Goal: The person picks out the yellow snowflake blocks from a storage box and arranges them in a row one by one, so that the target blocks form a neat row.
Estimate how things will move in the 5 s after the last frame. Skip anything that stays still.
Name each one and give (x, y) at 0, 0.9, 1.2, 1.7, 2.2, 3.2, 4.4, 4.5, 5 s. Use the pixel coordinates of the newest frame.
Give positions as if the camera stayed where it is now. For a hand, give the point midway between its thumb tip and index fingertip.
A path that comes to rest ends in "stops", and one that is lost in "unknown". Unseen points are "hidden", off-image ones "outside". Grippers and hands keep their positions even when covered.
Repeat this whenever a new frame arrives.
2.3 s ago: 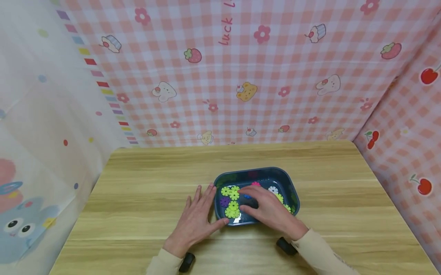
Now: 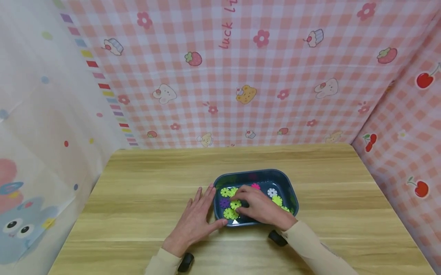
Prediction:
yellow snowflake block: (236, 205) (240, 223) (238, 234) (235, 247) (229, 259) (226, 266) stops
right hand: (231, 203) (236, 223) (234, 233) (231, 244) (224, 257) (223, 260) (227, 207) stops

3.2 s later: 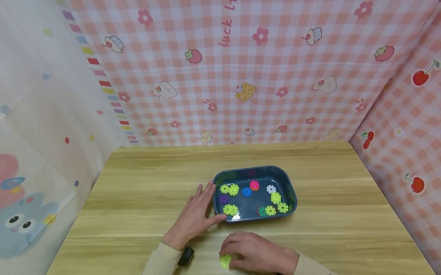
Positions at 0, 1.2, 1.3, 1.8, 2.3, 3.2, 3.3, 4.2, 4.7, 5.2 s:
yellow snowflake block: (228, 209) (228, 209) (228, 209) (228, 210) (228, 211) (233, 206) (233, 206) (238, 233) (238, 250) (238, 258)
right hand: (223, 255) (227, 203) (227, 204) (226, 205) (226, 207) (229, 203) (229, 204) (235, 230) (234, 247) (233, 253)

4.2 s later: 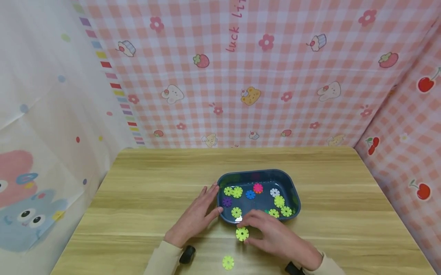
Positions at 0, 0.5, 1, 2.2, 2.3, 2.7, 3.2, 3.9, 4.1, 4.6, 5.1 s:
yellow snowflake block: (242, 234) (241, 251) (241, 259) stops
right hand: (239, 231) (237, 248) (236, 254) (237, 256) (237, 257) (237, 256) (238, 226) (234, 206) (234, 206) stops

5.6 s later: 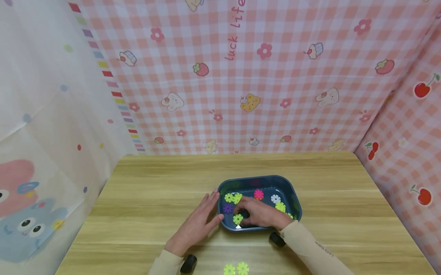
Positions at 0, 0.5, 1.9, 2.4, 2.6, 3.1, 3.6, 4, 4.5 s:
yellow snowflake block: (238, 219) (239, 215) (250, 225) (253, 238) (253, 241) (255, 252) (257, 262) (258, 266) (257, 267)
right hand: (234, 216) (236, 211) (246, 223) (248, 234) (249, 237) (250, 248) (252, 257) (253, 260) (251, 262)

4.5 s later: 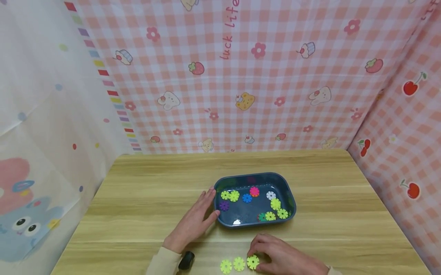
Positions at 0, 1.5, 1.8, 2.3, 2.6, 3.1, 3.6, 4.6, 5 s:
right hand: (247, 257) (246, 242) (246, 223) (241, 200) (238, 194) (232, 188) (230, 191) (229, 196) (230, 198)

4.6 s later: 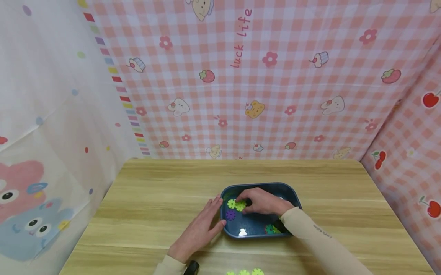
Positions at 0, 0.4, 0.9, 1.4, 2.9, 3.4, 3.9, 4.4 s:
yellow snowflake block: (240, 205) (241, 207) (242, 208) (242, 207) (248, 201) (250, 204) (254, 214) (259, 225)
right hand: (236, 204) (236, 206) (237, 207) (237, 207) (243, 199) (246, 203) (250, 213) (253, 222)

